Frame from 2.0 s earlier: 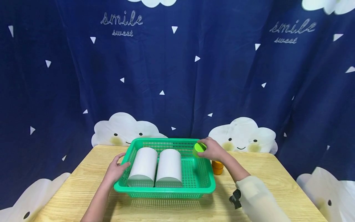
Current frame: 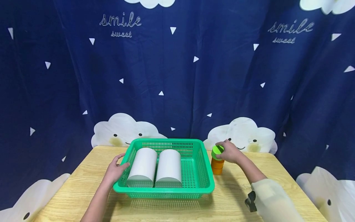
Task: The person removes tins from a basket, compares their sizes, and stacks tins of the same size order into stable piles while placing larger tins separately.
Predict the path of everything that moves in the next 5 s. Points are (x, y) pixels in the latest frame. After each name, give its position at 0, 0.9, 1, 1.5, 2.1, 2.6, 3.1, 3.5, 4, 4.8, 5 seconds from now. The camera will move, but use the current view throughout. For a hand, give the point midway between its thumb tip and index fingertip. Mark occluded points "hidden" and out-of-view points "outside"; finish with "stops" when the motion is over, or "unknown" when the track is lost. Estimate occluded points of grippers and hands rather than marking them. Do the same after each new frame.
right hand: (218, 151) (220, 153) (220, 153) (219, 154) (218, 153) (218, 153) (218, 153) (220, 148) (215, 144) (199, 146) (194, 149)

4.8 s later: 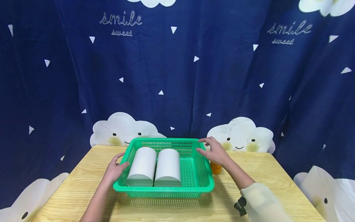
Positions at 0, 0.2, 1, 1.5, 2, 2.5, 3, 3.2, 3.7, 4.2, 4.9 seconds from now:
right hand: (199, 146) (194, 148) (180, 157) (177, 155) (175, 156) (175, 157) (172, 162) (172, 162) (172, 159) (174, 153) (177, 151)

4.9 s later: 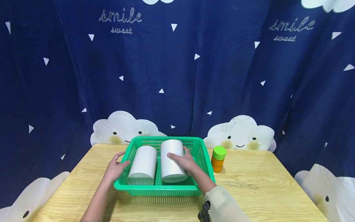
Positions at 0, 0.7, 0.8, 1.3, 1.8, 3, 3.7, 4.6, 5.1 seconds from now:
large white tin: (173, 161) (176, 159) (176, 159) (179, 155) (183, 154) (204, 148) (226, 141) (245, 141) (249, 144)
right hand: (178, 149) (181, 147) (181, 147) (184, 143) (187, 141) (210, 135) (231, 130) (252, 131) (257, 135)

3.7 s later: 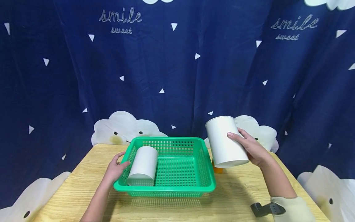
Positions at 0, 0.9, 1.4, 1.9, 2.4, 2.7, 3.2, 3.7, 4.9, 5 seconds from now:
large white tin: (226, 142) (246, 142) (250, 145) (252, 150) (250, 156) (247, 157) (244, 158) (242, 159) stops
right hand: (232, 130) (253, 132) (258, 135) (261, 142) (257, 148) (254, 150) (250, 151) (248, 151) (248, 155) (248, 155)

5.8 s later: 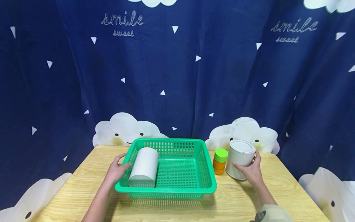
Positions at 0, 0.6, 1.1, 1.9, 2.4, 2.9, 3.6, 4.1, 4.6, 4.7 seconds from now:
right hand: (247, 156) (247, 156) (247, 157) (247, 157) (250, 155) (255, 150) (247, 141) (230, 139) (210, 139) (207, 139)

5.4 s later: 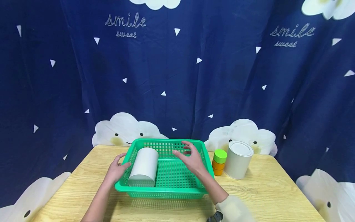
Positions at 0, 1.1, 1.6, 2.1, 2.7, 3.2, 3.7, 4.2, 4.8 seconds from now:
large white tin: (144, 166) (144, 166) (144, 167) (144, 167) (144, 167) (149, 165) (156, 161) (160, 158) (166, 156)
right hand: (179, 146) (159, 153) (154, 156) (151, 159) (151, 160) (153, 157) (160, 153) (165, 150) (170, 149)

